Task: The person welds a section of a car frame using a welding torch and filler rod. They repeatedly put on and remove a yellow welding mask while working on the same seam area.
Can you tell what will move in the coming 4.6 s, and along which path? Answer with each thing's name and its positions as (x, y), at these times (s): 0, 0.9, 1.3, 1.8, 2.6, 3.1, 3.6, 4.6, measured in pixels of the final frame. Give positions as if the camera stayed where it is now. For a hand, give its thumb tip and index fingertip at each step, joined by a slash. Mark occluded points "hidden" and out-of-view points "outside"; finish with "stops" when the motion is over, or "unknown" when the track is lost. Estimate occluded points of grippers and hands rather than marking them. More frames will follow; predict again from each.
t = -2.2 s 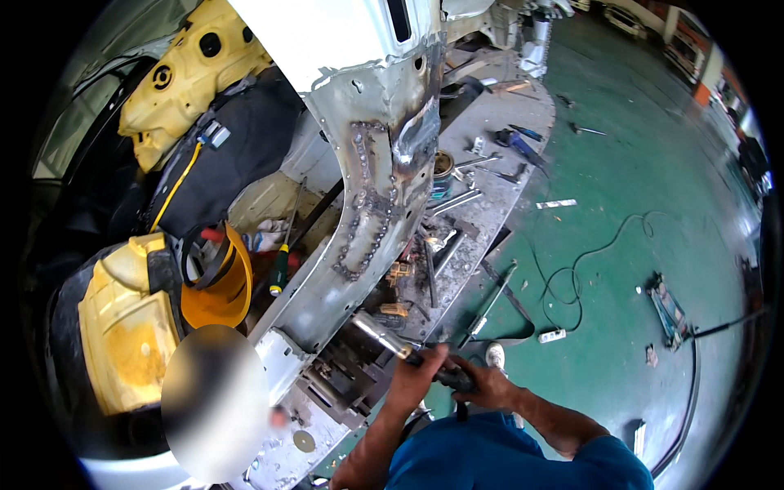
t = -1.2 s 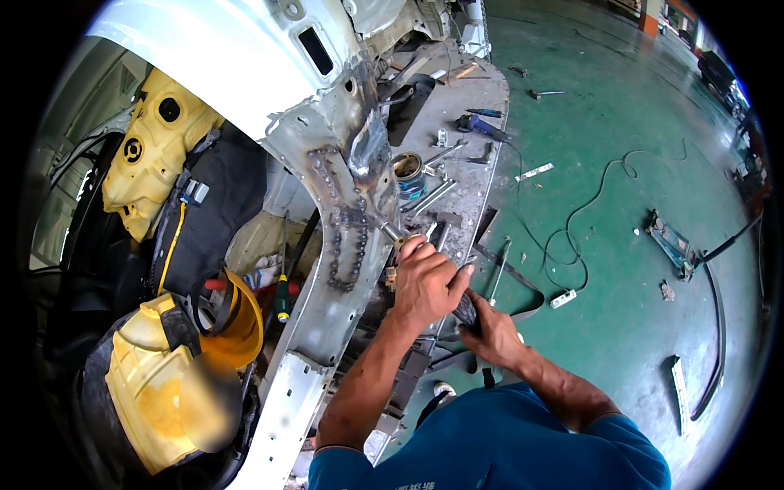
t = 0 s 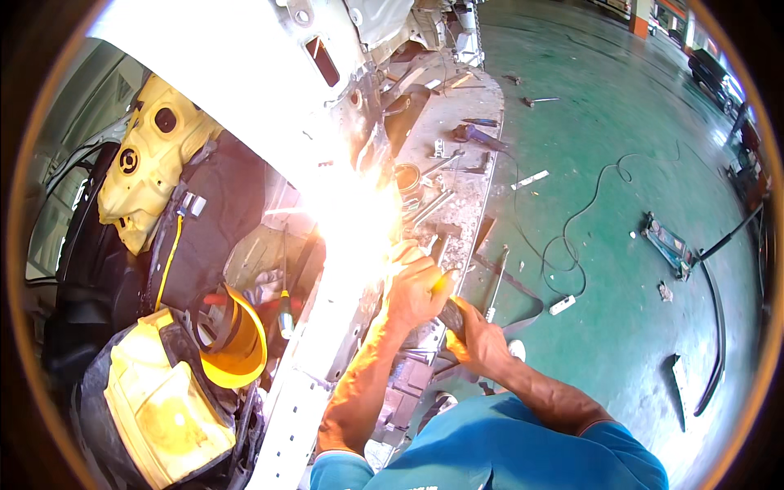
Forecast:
black welding torch with metal nozzle: (429, 284) (425, 276) (423, 276) (427, 279) (517, 198) (459, 252) (464, 271) (440, 257)
left hand: (453, 274)/(433, 285) (460, 276)/(441, 287) (458, 276)/(439, 287) (457, 283)/(440, 284) (276, 409)/(259, 408) (278, 406)/(261, 406) (285, 400)/(270, 400) (433, 317)/(390, 297)
right hand: (451, 339)/(458, 300) (451, 335)/(459, 297) (448, 334)/(456, 297) (462, 334)/(467, 297) (535, 277)/(535, 253) (494, 319)/(498, 281) (492, 346)/(498, 313) (482, 327)/(486, 288)

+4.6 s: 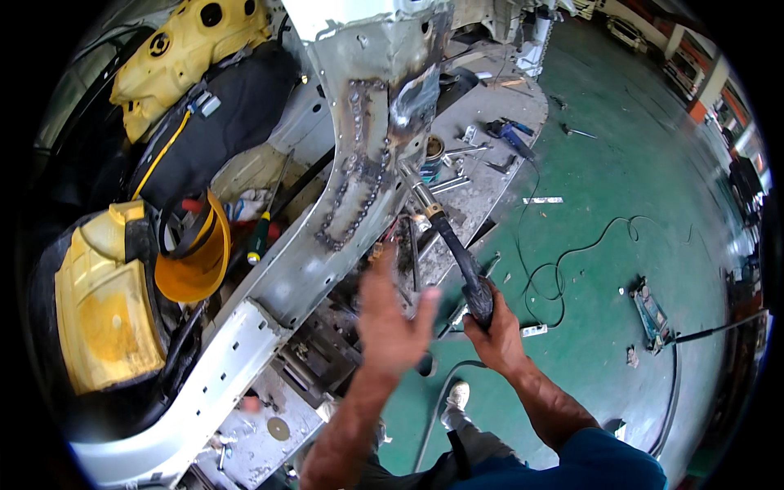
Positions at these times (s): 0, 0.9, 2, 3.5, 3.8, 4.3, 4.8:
black welding torch with metal nozzle: (446, 230) (428, 225) (431, 237) (427, 232) stops
left hand: (423, 290)/(383, 252) (453, 264)/(420, 223) (458, 276)/(424, 234) (455, 271)/(421, 229) (449, 266)/(416, 225) (456, 273)/(423, 229) (451, 268)/(418, 226)
right hand: (466, 321)/(483, 280) (444, 315)/(463, 273) (442, 323)/(467, 283) (438, 320)/(463, 279) stops

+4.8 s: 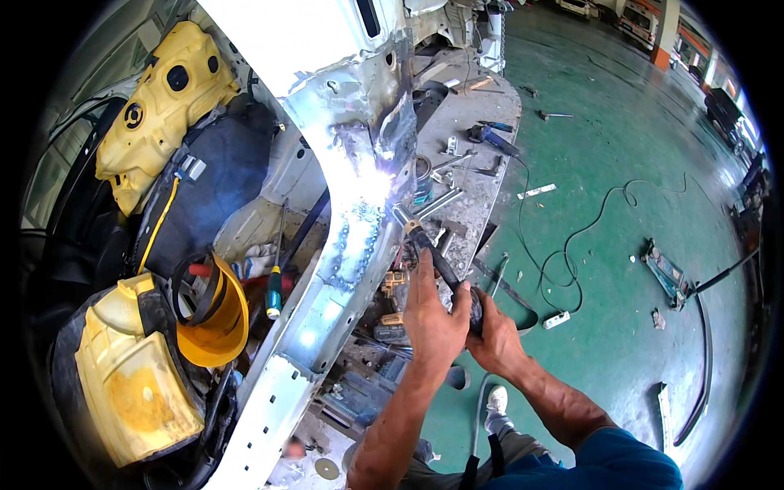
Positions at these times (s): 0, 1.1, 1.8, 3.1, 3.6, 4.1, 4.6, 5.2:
black welding torch with metal nozzle: (432, 252) (461, 262) (476, 270) (555, 333) (543, 385) (529, 388) (532, 353) (490, 376)
yellow welding mask: (212, 314) (213, 314) (212, 317) (224, 297) (225, 287) (220, 291) (192, 251) (248, 289)
left hand: (465, 283)/(425, 251) (213, 354)/(205, 362) (220, 351)/(218, 340) (229, 335)/(228, 327) (225, 329)/(223, 323) (224, 327)/(224, 319) (193, 327)/(195, 304) (241, 357)/(241, 323)
right hand: (461, 332)/(476, 289) (490, 338)/(500, 300) (502, 347)/(513, 311) (553, 403)/(565, 377) (532, 446)/(548, 423) (524, 452)/(547, 425) (499, 436)/(522, 409) (466, 455)/(493, 429)

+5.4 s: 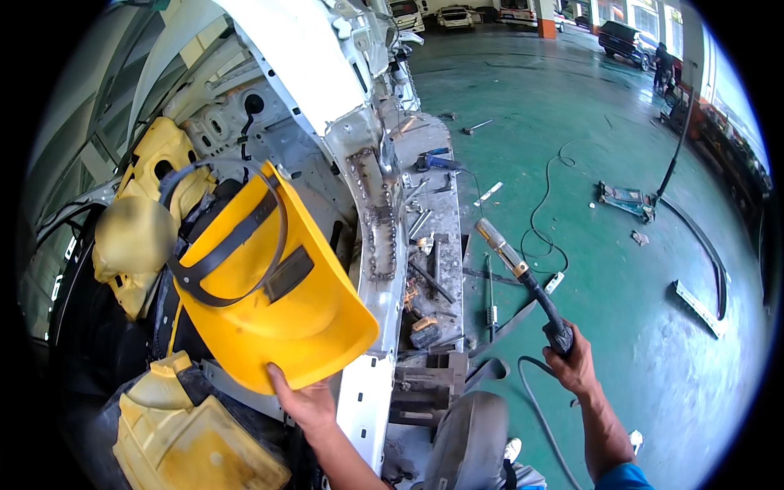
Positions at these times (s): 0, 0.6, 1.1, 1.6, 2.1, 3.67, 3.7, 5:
black welding torch with metal nozzle: (530, 283) (526, 280) (489, 260) (434, 219) (424, 214) hidden hidden (432, 219)
yellow welding mask: (277, 284) (265, 283) (283, 258) (263, 232) (270, 229) (381, 206) (381, 205) (252, 233)
left hand: (274, 363)/(287, 334) (289, 342)/(284, 329) (311, 320)/(299, 308) (291, 288)/(279, 282) (292, 288)/(278, 284) (355, 283)/(339, 272) (355, 284)/(339, 272) (282, 292)/(272, 290)
right hand: (546, 354)/(553, 323) (540, 355)/(546, 334) (514, 337)/(529, 294) (461, 287)/(473, 260) (454, 275)/(464, 253) (457, 267)/(456, 258) (457, 267)/(456, 257) (461, 278)/(470, 256)

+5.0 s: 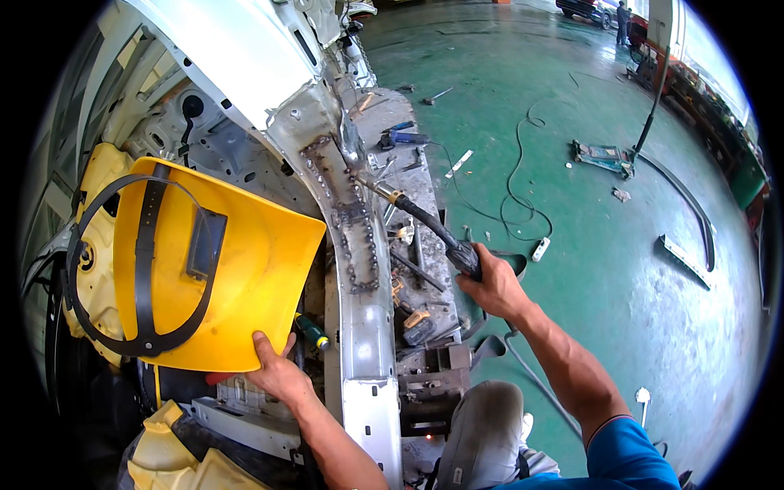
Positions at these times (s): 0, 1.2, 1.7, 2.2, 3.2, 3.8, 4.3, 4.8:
black welding torch with metal nozzle: (416, 212) (465, 271) (474, 274) (459, 254) (427, 211) (416, 212) (410, 210) (468, 262)
yellow welding mask: (206, 267) (333, 221) (347, 214) (351, 211) (238, 232) (204, 267) (229, 248) (310, 223)
left hand: (254, 333)/(243, 328) (321, 315)/(302, 305) (327, 316)/(308, 307) (331, 315)/(316, 305) (277, 324)/(265, 320) (258, 333)/(235, 331) (272, 326)/(267, 321) (314, 316)/(298, 308)

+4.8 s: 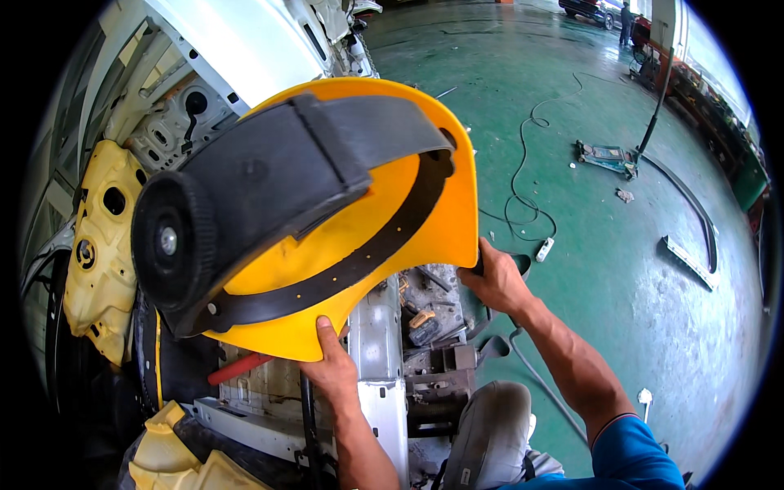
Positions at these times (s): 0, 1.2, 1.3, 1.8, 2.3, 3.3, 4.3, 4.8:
black welding torch with metal nozzle: (478, 262) hidden hidden hidden (444, 224) (422, 210) hidden hidden
yellow welding mask: (318, 220) (352, 212) (352, 212) (354, 211) (266, 224) (224, 258) (345, 210) (368, 214)
left hand: (322, 316)/(304, 308) (337, 316)/(315, 305) (335, 316)/(316, 305) (337, 316)/(312, 305) (303, 319)/(290, 312) (274, 330)/(269, 324) (334, 318)/(315, 307) (338, 317)/(318, 306)
right hand: (462, 271)/(469, 245) (463, 274)/(466, 249) (463, 274)/(466, 249) (468, 278)/(475, 257) (470, 281)/(479, 256) (465, 279)/(472, 255) (464, 278)/(468, 252) (466, 274)/(462, 260)

